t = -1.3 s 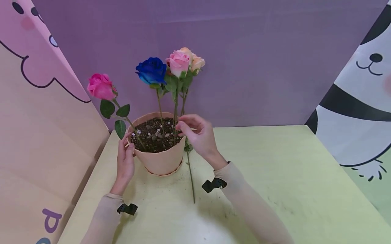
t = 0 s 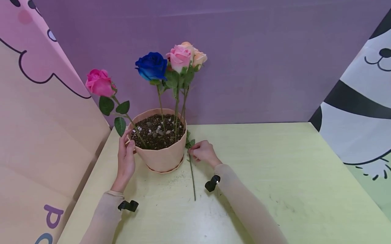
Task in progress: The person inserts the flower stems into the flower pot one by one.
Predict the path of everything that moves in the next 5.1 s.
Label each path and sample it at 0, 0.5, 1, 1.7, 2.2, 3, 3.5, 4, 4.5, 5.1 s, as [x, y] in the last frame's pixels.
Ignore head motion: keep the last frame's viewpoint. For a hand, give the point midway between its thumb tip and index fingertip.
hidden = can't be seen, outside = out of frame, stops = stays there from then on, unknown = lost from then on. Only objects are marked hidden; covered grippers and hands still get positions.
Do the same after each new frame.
white rose: [190, 159] [193, 158] [198, 153] [216, 124] [226, 105] [228, 92] [218, 88] [167, 95] [152, 104] [160, 102]
right hand: [197, 151] [198, 153] [204, 146] [220, 127] [225, 113] [226, 101] [214, 99] [176, 107] [162, 115] [168, 114]

